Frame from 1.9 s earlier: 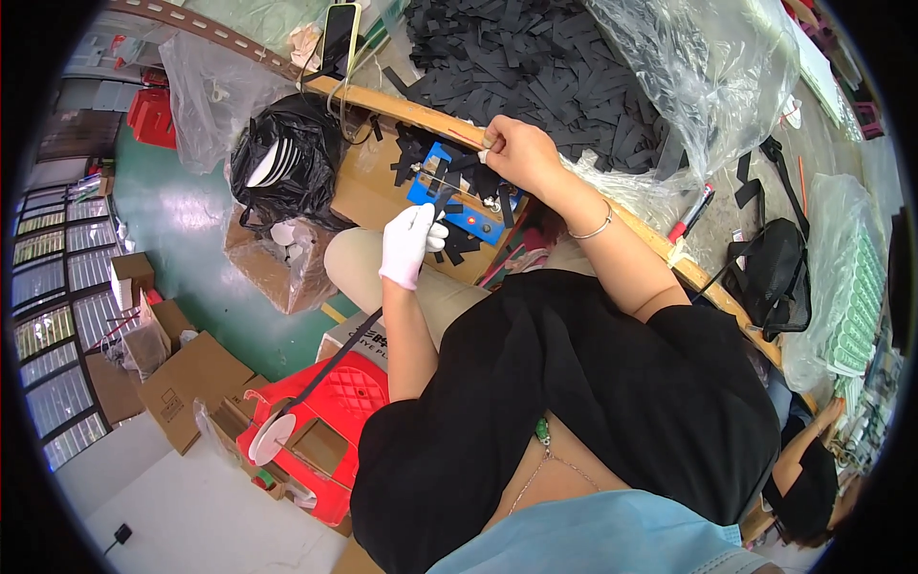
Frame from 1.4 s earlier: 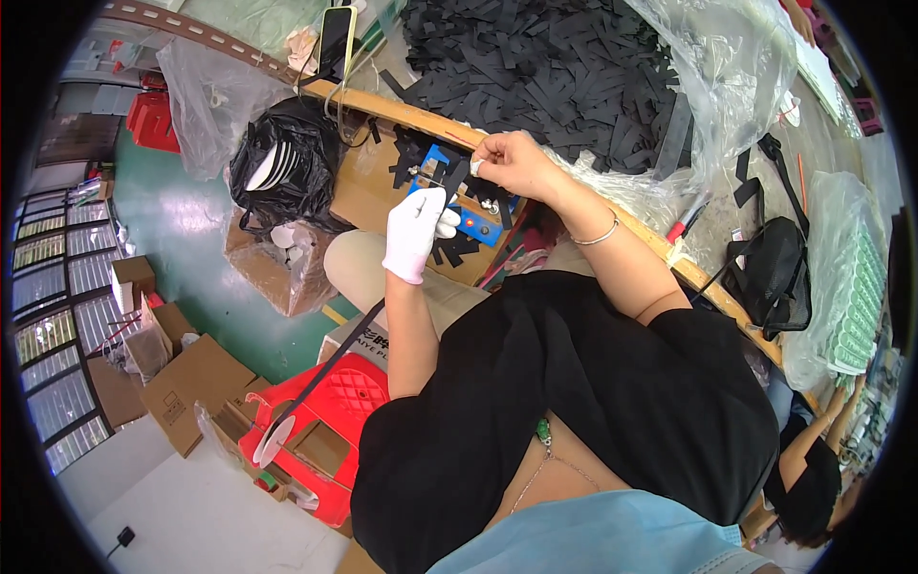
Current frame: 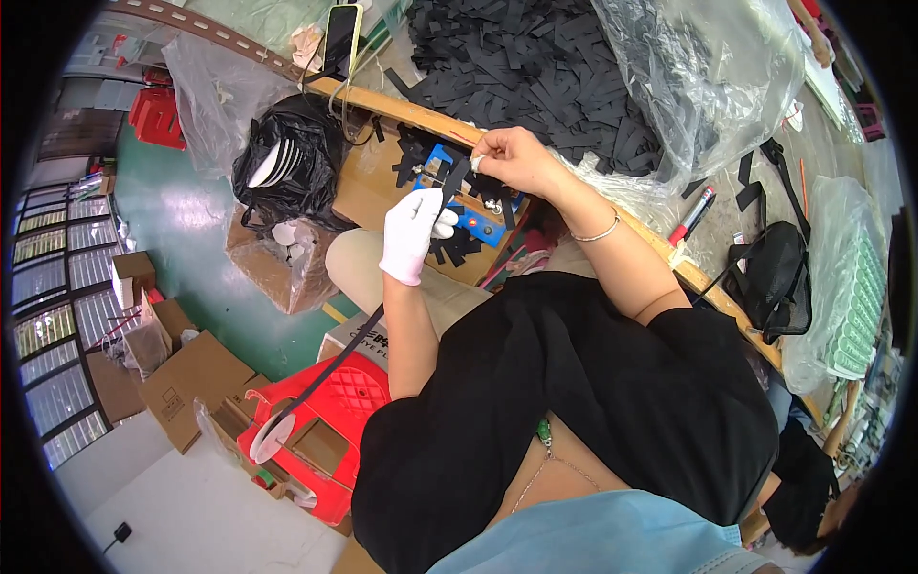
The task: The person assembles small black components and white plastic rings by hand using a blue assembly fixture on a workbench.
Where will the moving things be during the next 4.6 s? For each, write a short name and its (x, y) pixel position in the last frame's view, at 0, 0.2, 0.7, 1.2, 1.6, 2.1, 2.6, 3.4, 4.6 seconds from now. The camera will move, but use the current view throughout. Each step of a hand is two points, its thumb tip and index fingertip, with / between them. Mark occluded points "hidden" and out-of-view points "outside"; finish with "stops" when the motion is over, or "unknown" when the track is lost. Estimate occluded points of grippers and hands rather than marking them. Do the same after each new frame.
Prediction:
long black ribbon: (446, 194) (440, 200) (435, 206) (445, 188) (436, 202) (430, 206) (443, 196) (436, 195) (434, 195)
left hand: (436, 194)/(446, 198) (431, 207)/(440, 216) (426, 206)/(437, 215) (435, 191)/(445, 193) (425, 207)/(435, 218) (419, 208)/(431, 214) (429, 199)/(441, 204) (421, 200)/(435, 205) (421, 201)/(433, 201)
right hand: (480, 165)/(481, 165) (491, 151)/(494, 149) (488, 151)/(491, 147) (470, 167)/(471, 169) (488, 148)/(492, 144) (482, 148)/(487, 145) (478, 159)/(481, 158) (479, 151)/(482, 151) (473, 157)/(474, 156)

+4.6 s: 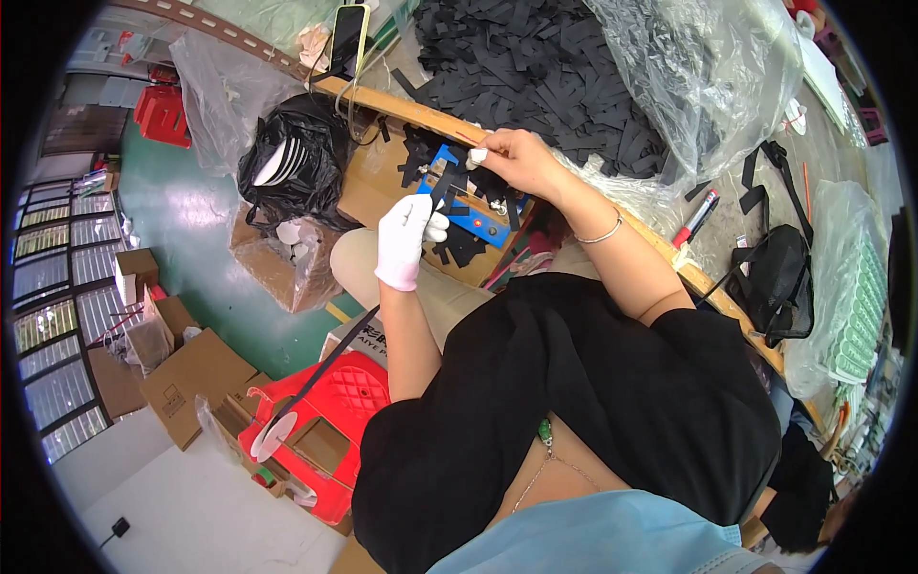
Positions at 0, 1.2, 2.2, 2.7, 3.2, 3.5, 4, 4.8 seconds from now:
right hand: (476, 159)/(477, 158) (476, 162)/(488, 153) (490, 150)/(494, 145) (489, 151)/(493, 145) (471, 162)/(475, 161) (478, 158)/(485, 156) (478, 153)/(479, 157) (481, 146)/(487, 144)

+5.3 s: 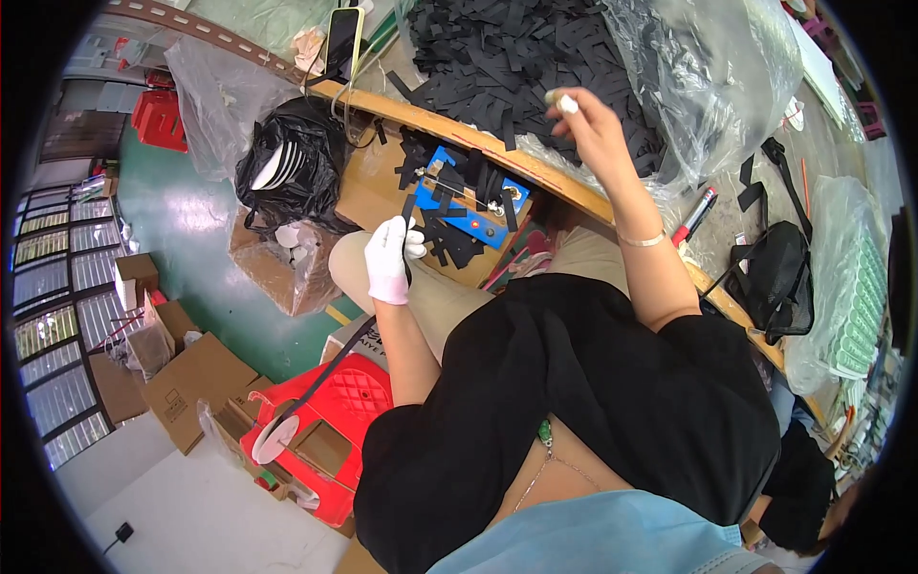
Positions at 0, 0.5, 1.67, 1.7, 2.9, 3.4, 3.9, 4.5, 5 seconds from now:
long black ribbon: (407, 214) (420, 214) (425, 218) (426, 216) (442, 201) (440, 198) (451, 195) (438, 203) (446, 184)
left hand: (398, 221)/(411, 222) (409, 225)/(421, 225) (414, 229)/(426, 228) (416, 227)/(427, 226) (433, 209)/(443, 216) (431, 205)/(443, 208) (442, 202)/(452, 208) (430, 207)/(441, 214) (437, 191)/(449, 193)
right hand: (563, 110)/(557, 101) (530, 187)/(504, 183) (578, 68)/(585, 53) (575, 76)/(582, 63) (496, 152)/(499, 151) (482, 157)/(487, 156) (488, 158)/(492, 155) (491, 152)/(494, 146) (491, 152)/(492, 139)

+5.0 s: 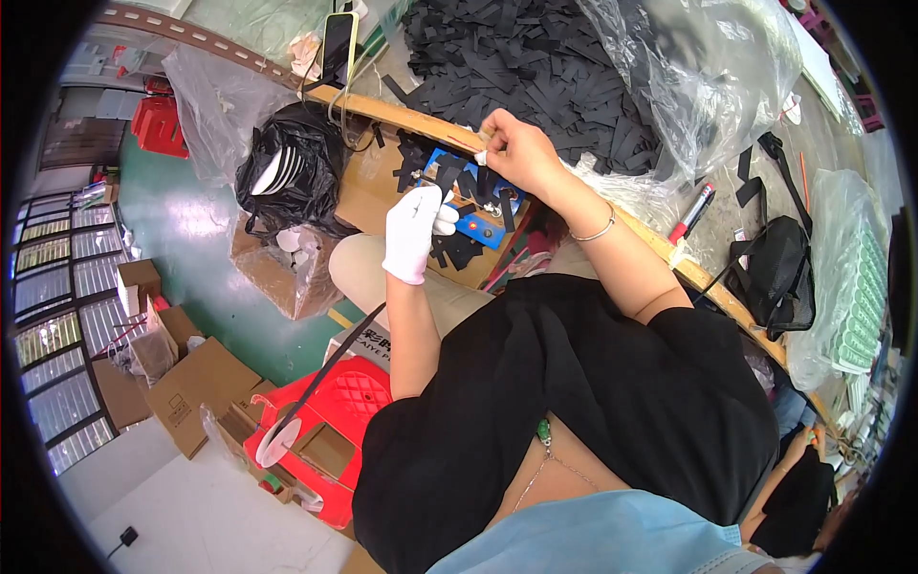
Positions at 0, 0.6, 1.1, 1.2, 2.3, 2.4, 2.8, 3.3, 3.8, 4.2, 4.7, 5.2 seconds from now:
long black ribbon: (443, 187) (446, 189) (435, 201) (434, 204) (434, 202) (435, 201) (438, 186) (444, 183) (431, 200) (434, 202) (435, 202) (447, 221)
left hand: (435, 194)/(447, 195) (435, 195)/(446, 199) (426, 204)/(438, 211) (426, 206)/(437, 213) (427, 206)/(438, 212) (427, 207)/(438, 214) (427, 195)/(439, 196) (433, 190)/(446, 193) (421, 206)/(434, 209) (425, 205)/(435, 213) (424, 209)/(437, 210) (429, 227)/(444, 236)
right hand: (487, 153)/(488, 141) (474, 159)/(475, 157) (478, 147)/(482, 144) (478, 148)/(481, 144) (478, 145)/(483, 143) (479, 146)/(482, 143) (458, 163)/(467, 163) (470, 161)/(471, 157) (479, 147)/(484, 145) (479, 148)/(482, 146) (476, 161)/(473, 148) (488, 202)/(474, 197)

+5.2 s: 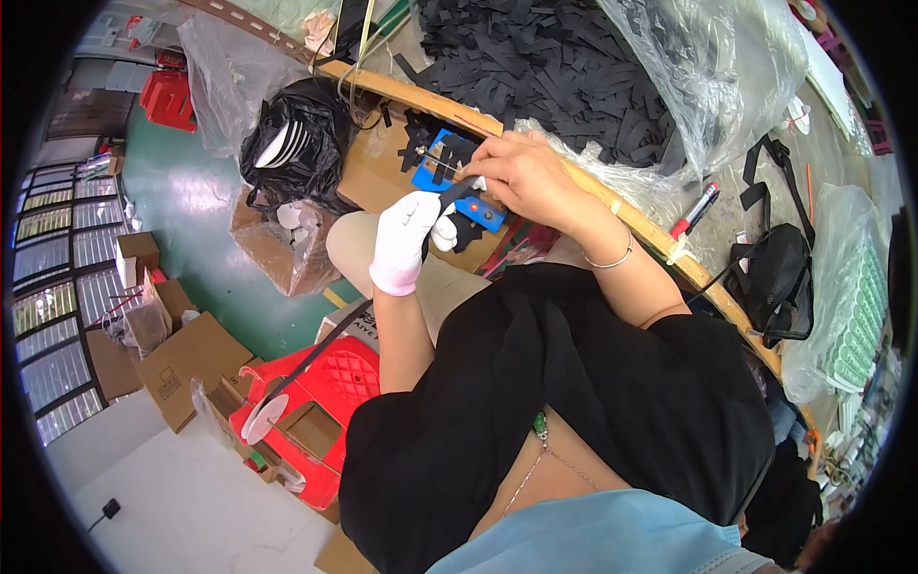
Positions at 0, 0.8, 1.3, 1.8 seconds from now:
long black ribbon: (448, 197) (459, 243) (497, 292) (550, 208)
left hand: (429, 201)/(444, 212) (446, 249)/(460, 252) (491, 295)/(499, 298) (550, 227)/(547, 222)
right hand: (490, 180)/(477, 174) (516, 149)/(508, 130) (526, 118)/(525, 109) (565, 106)/(543, 112)

